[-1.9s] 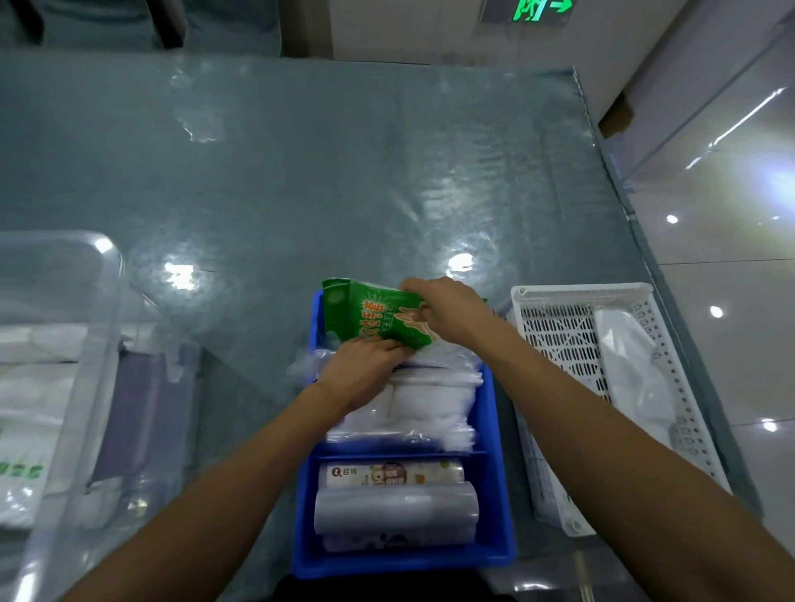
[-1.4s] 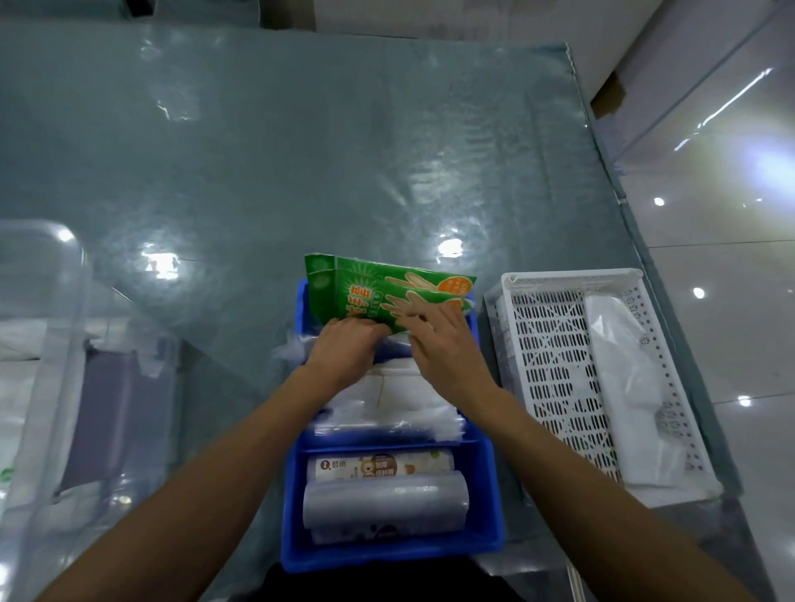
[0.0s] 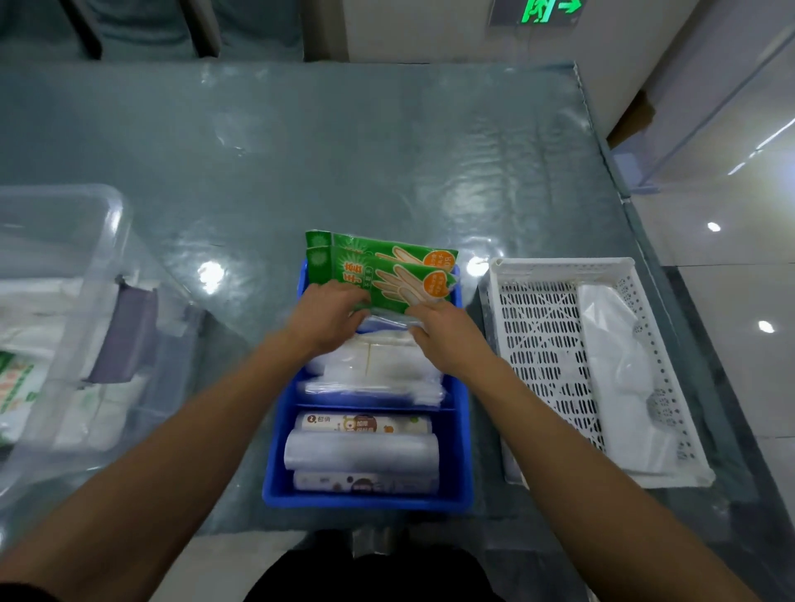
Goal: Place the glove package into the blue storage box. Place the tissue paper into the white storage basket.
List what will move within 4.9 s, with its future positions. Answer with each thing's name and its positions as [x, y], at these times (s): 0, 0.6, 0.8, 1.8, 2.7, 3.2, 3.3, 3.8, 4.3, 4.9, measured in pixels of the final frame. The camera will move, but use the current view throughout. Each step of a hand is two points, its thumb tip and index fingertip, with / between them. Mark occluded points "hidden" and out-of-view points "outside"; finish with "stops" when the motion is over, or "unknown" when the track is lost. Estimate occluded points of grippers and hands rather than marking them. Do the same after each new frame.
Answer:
green glove packages: [381, 273] [404, 271] stops
banded white tissue bundle: hidden [54, 288] [54, 288] [70, 293] [86, 288] [106, 275] [93, 271] [54, 268] outside outside
left hand: [364, 310]/[366, 302] [190, 279]/[201, 259] [6, 312]/[26, 291] outside outside outside outside outside outside outside
right hand: [413, 324]/[409, 319] [271, 267]/[265, 249] [116, 293]/[112, 273] [10, 309]/[34, 290] [43, 307]/[51, 302] outside/[1, 287] outside outside outside/[27, 330] [16, 331]/[22, 316]

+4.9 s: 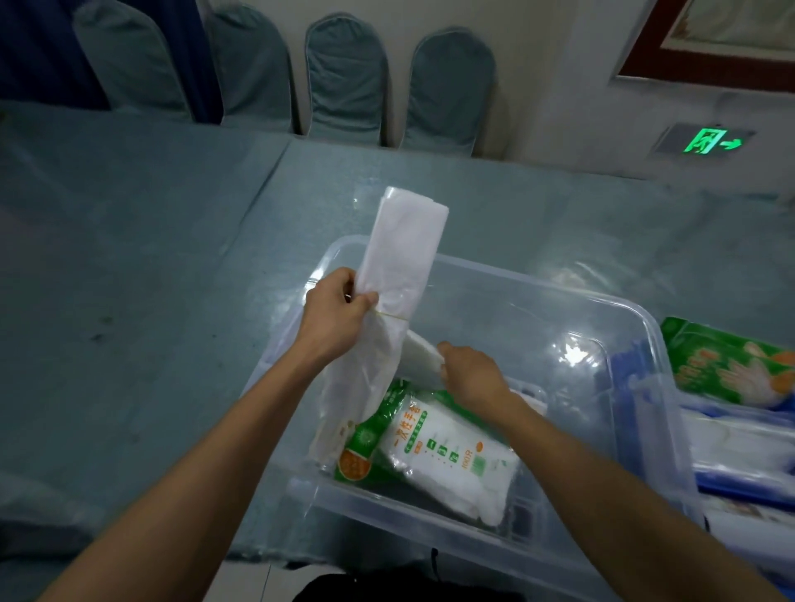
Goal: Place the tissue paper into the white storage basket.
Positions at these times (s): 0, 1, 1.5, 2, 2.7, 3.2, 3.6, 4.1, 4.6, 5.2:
banded white tissue bundle: [383, 313] outside outside outside outside outside outside outside stops
banded white tissue bundle: [447, 372] outside outside outside outside outside outside outside outside outside
left hand: [370, 292]/[358, 298] outside outside outside outside outside outside outside outside outside
right hand: [445, 367]/[441, 354] outside outside outside outside outside outside outside outside outside

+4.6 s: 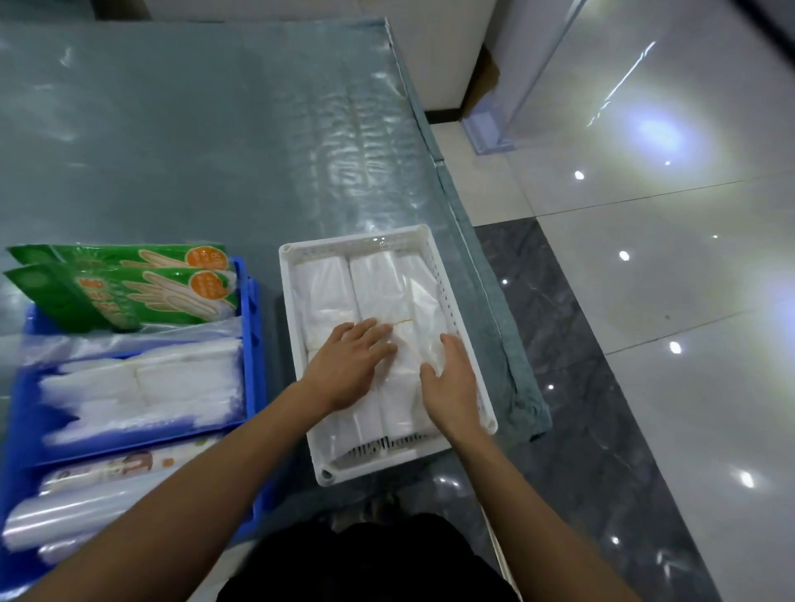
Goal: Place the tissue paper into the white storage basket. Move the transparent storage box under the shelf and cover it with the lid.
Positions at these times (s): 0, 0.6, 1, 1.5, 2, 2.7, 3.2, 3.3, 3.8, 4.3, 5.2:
loose white folded bundle: [431, 325] [429, 323] [417, 338] [416, 331] [423, 333] [423, 333] [423, 333] [423, 333] hidden hidden hidden
left hand: [369, 361]/[393, 343] [366, 361]/[389, 347] [373, 358]/[389, 333] [394, 370]/[407, 341] [379, 378]/[392, 352] [286, 435]/[288, 398] outside outside outside outside unknown
right hand: [427, 364]/[444, 335] [445, 336]/[439, 330] [437, 338]/[435, 336] [429, 376]/[444, 348] [439, 390]/[439, 367] [365, 414]/[360, 381] outside outside outside outside outside

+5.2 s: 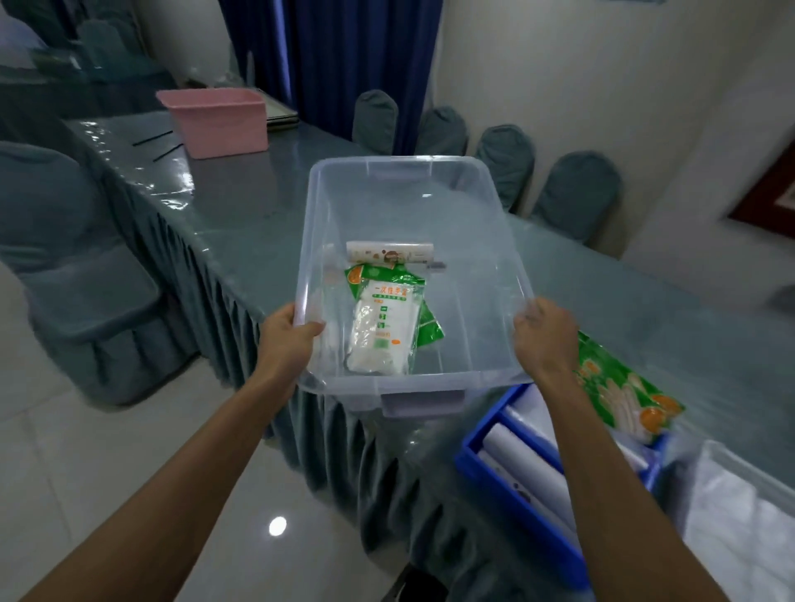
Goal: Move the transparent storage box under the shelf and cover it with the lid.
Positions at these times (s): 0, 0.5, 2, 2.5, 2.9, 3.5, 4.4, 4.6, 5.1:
transparent storage box: [412, 283] [559, 338] hidden outside outside outside outside outside outside
left hand: [319, 321]/[320, 307] [410, 428]/[416, 419] unknown
right hand: [529, 314]/[531, 329] outside/[786, 594] unknown

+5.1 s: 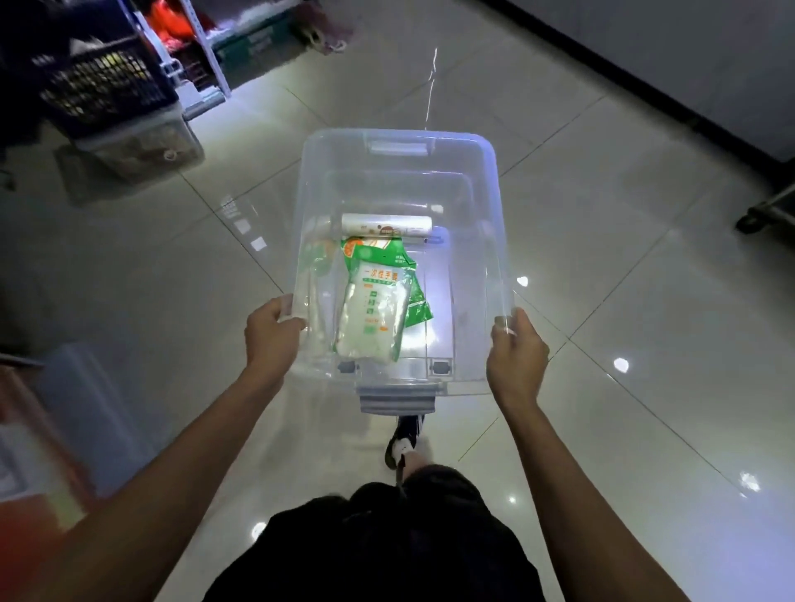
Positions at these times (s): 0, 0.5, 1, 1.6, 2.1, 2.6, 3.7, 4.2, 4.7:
transparent storage box: [400, 267] [341, 124] [318, 17] outside outside outside [289, 61] [291, 68] [294, 66]
left hand: [303, 323]/[309, 300] [277, 182]/[277, 172] [253, 43]/[258, 34] outside outside outside [272, 69]/[273, 61] [275, 72]/[275, 70] [261, 40]/[254, 33]
right hand: [507, 324]/[500, 333] [433, 132]/[433, 131] [385, 11]/[385, 12] outside outside outside [324, 45]/[323, 46] [325, 52]/[328, 55] [295, 27]/[290, 25]

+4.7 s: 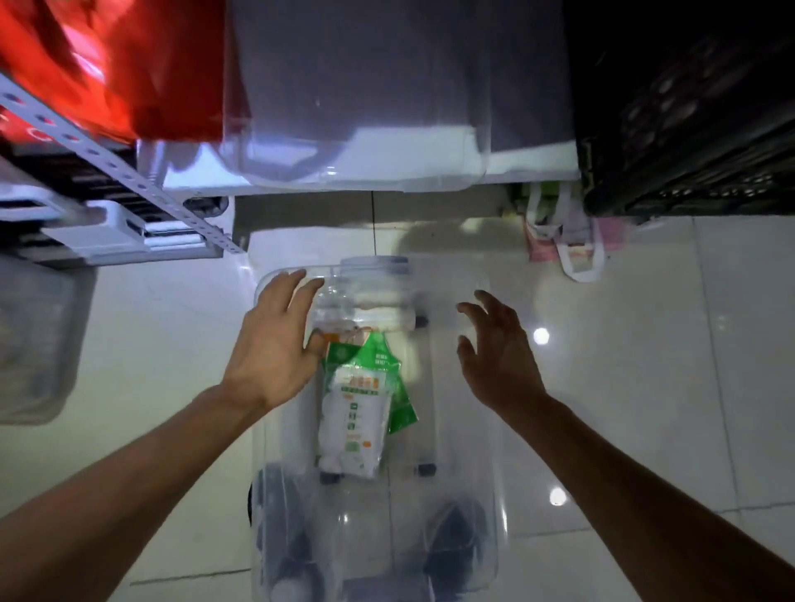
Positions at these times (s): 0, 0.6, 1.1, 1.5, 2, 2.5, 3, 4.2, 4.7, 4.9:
transparent box lid: [358, 87] [349, 68] [367, 128] [391, 237] hidden hidden outside [375, 451] [375, 459] [377, 465]
left hand: [316, 335]/[313, 284] [287, 235]/[304, 211] [268, 347]/[306, 318] [320, 459]/[328, 405] outside outside outside [269, 579]/[245, 522] [348, 599]/[320, 589] [358, 586]/[348, 577]
right hand: [466, 339]/[463, 303] [435, 242]/[429, 212] [491, 305]/[508, 274] [532, 403]/[538, 370] outside outside outside [435, 591]/[480, 524] [413, 596]/[445, 575] [411, 581]/[419, 575]

